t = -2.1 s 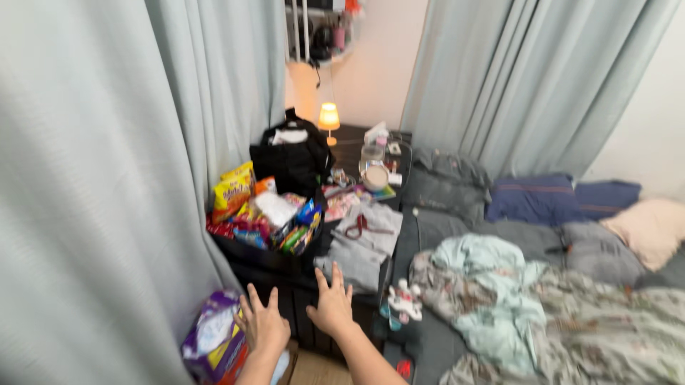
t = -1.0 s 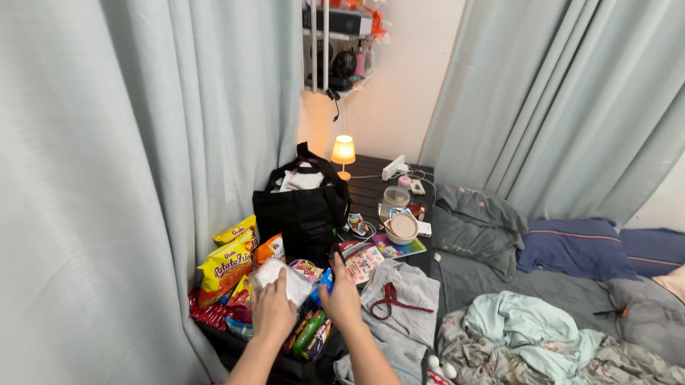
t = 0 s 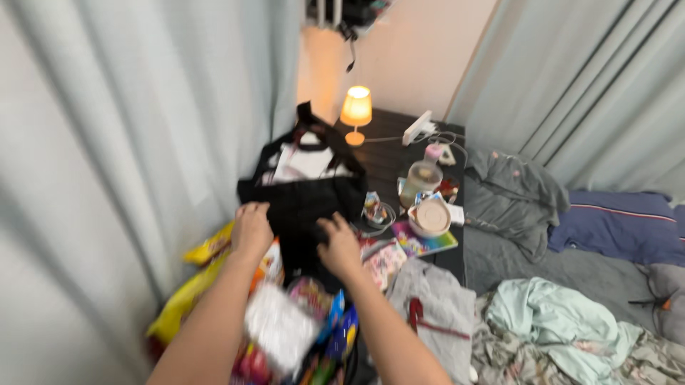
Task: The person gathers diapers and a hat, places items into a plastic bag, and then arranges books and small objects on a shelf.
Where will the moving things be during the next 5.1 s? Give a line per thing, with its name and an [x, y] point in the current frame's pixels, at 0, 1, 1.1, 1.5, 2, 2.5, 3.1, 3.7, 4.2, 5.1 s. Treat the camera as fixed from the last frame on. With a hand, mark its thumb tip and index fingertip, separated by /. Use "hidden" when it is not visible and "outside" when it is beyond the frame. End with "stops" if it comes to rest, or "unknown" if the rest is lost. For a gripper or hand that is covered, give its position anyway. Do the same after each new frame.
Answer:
black tote bag: [304, 195] [304, 214] [304, 214] [306, 217] [296, 215] [286, 203] stops
left hand: [261, 223]/[265, 207] [249, 195]/[252, 199] [249, 196]/[253, 199] [246, 198]/[246, 200] [286, 194]/[286, 161] [325, 232]/[332, 190] [508, 331]/[528, 286] [534, 325]/[549, 279] [507, 269]/[518, 243] [505, 209]/[502, 184]
right hand: [320, 248]/[319, 219] [312, 216]/[312, 193] [312, 216]/[313, 194] [315, 215]/[316, 199] [305, 204]/[304, 177] [366, 250]/[368, 202] [560, 362]/[581, 306] [589, 343]/[617, 293] [562, 287]/[577, 244] [544, 207]/[544, 175]

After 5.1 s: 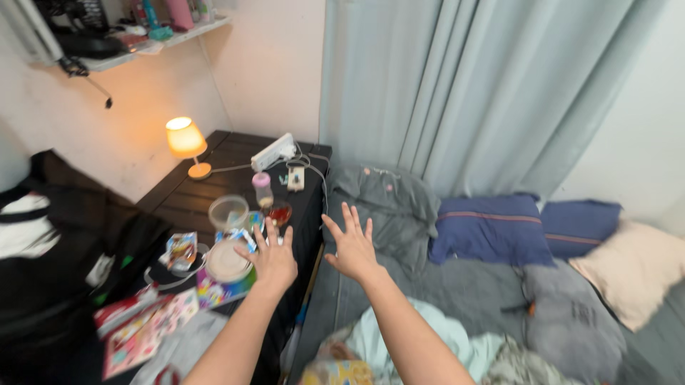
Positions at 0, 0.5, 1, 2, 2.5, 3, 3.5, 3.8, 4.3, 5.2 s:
white power strip: [273, 152] [273, 152] [273, 152] [273, 152] [262, 161] [258, 168] [250, 169] [236, 172] [206, 175] [191, 161]
left hand: [289, 265]/[288, 229] [288, 198]/[285, 175] [270, 164]/[261, 144] [276, 155]/[267, 146] [266, 168]/[258, 162] [269, 174]/[250, 163] [254, 170]/[240, 161] [241, 172]/[225, 163] [216, 171]/[199, 164] [207, 162]/[198, 149]
right hand: [329, 261]/[324, 217] [319, 187]/[315, 157] [298, 156]/[290, 131] [299, 146]/[284, 136] [283, 161]/[269, 152] [277, 160]/[259, 156] [270, 158]/[270, 152] [264, 156]/[263, 148] [257, 150]/[252, 141] [256, 153]/[248, 144]

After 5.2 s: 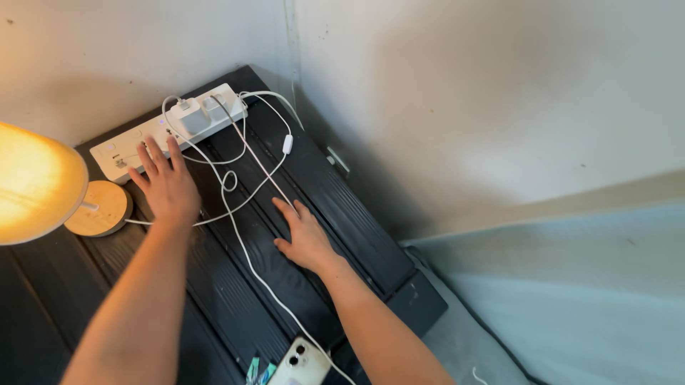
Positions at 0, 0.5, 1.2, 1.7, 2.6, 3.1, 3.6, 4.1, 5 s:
white power strip: [169, 132] [153, 165] stops
smartphone in white case: [300, 366] [300, 366] outside [251, 381] outside [68, 364] [33, 371] outside outside
white charging cable: [246, 257] [246, 257] [262, 338] outside outside outside outside hidden hidden
left hand: [179, 178]/[168, 137] [267, 282]/[256, 272] outside outside outside outside/[66, 362] outside/[35, 375] outside outside
right hand: [279, 244]/[279, 202] [309, 325]/[316, 308] outside [303, 379]/[303, 379] outside/[257, 369] outside outside outside outside

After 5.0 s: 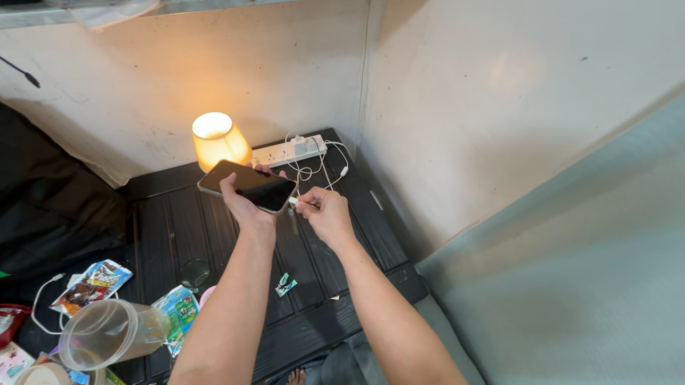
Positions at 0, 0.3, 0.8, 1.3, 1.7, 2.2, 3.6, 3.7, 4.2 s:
smartphone in white case: [248, 186] [251, 186] [280, 199] [292, 189] [285, 179] [292, 172] [274, 166] stops
white charging cable: [298, 182] [300, 184] [315, 248] [311, 247] [293, 251] stops
baby bottle with pink cap: [208, 296] [208, 296] [208, 296] [208, 296] [208, 296] [208, 296] [220, 309] [215, 305] [200, 304]
clear plastic tub: [110, 334] [110, 334] [110, 334] [110, 334] [110, 334] [110, 334] [110, 334] [110, 334] [139, 334]
left hand: [233, 176]/[248, 168] [234, 169]/[255, 163] [269, 184]/[281, 184] [269, 188]/[276, 204] [257, 187]/[272, 202] [249, 191]/[261, 208] [110, 279]/[122, 272] [98, 282]/[109, 273] [110, 334]/[99, 327]
right hand: [297, 206]/[298, 204] [299, 213]/[299, 206] [316, 214]/[312, 214] [309, 207]/[308, 206] [296, 197]/[295, 196] [299, 195]/[308, 192] [208, 328]/[216, 285] [203, 323]/[213, 282] [188, 325]/[201, 279]

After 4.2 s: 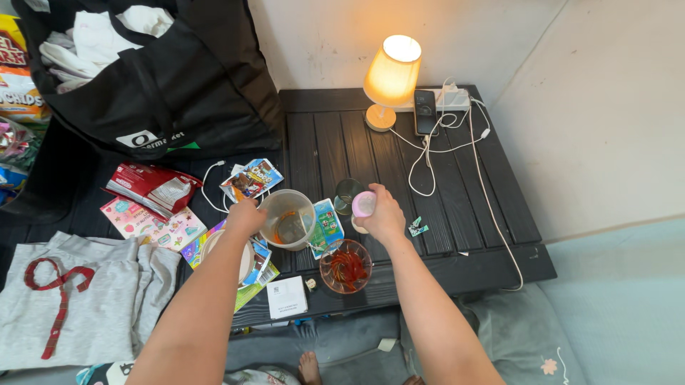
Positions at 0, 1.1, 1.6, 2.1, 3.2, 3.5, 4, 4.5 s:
baby bottle with pink cap: [364, 209] [367, 139] [353, 152] [359, 146] [350, 156] stops
clear plastic tub: [287, 219] [307, 136] [317, 132] stops
Choco snack pouch: [252, 180] [252, 180] [252, 180] [264, 176] [260, 180] [228, 165] [224, 147] [187, 170]
blue and green snack pouch: [325, 227] [325, 227] [325, 227] [325, 227] [306, 216] [297, 165] [243, 153] [210, 179]
left hand: [265, 211]/[254, 203] [290, 141]/[284, 147] [301, 138]/[292, 147] [251, 173]/[243, 179] [241, 194]/[236, 178] [228, 191]/[224, 176] [240, 177]/[235, 153] [206, 187]/[204, 177]
right hand: [356, 223]/[372, 187] [361, 150]/[381, 120] [349, 161]/[359, 131] [346, 157]/[356, 142] [317, 196]/[314, 187] [311, 173]/[320, 164] [254, 170]/[265, 168] [281, 228]/[278, 214]

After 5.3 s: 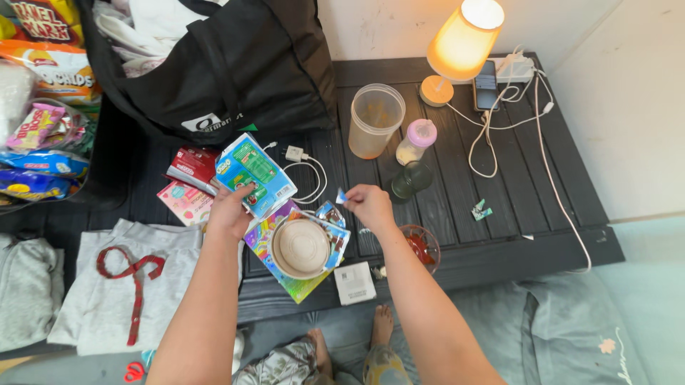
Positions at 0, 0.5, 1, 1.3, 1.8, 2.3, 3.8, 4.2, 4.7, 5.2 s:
Choco snack pouch: hidden hidden hidden hidden hidden hidden [238, 187] [223, 185] hidden hidden
blue and green snack pouch: [255, 176] [259, 193] [239, 181] [236, 171] [274, 182] [270, 191] [249, 177] [233, 174] [247, 182] [232, 179]
round beige lid: [301, 246] [301, 246] [292, 244] [281, 238] [357, 189] [364, 196] stops
Choco snack pouch: [334, 242] [334, 242] [334, 242] [334, 242] [334, 242] [334, 242] [275, 198] [260, 204] [270, 208] [262, 209]
torn blue and brown wrapper piece: [331, 214] [321, 209] [321, 214] [321, 218] [322, 224] [325, 218] [308, 205] [293, 205] [303, 204] [294, 204]
left hand: [253, 187]/[245, 173] [256, 201]/[249, 188] [237, 191]/[229, 179] [233, 183]/[223, 166] [268, 190]/[262, 172] [264, 201]/[259, 187] [221, 200]/[269, 187] [251, 205]/[250, 196] [264, 209]/[265, 204] [255, 207]/[256, 201]
right hand: [346, 205]/[348, 197] [335, 225]/[329, 224] [302, 231]/[306, 224] [301, 220]/[305, 218] [370, 200]/[370, 204] [338, 218]/[346, 220] [299, 211]/[317, 203] [318, 204]/[315, 218] [326, 247]/[342, 225] [319, 246]/[322, 229]

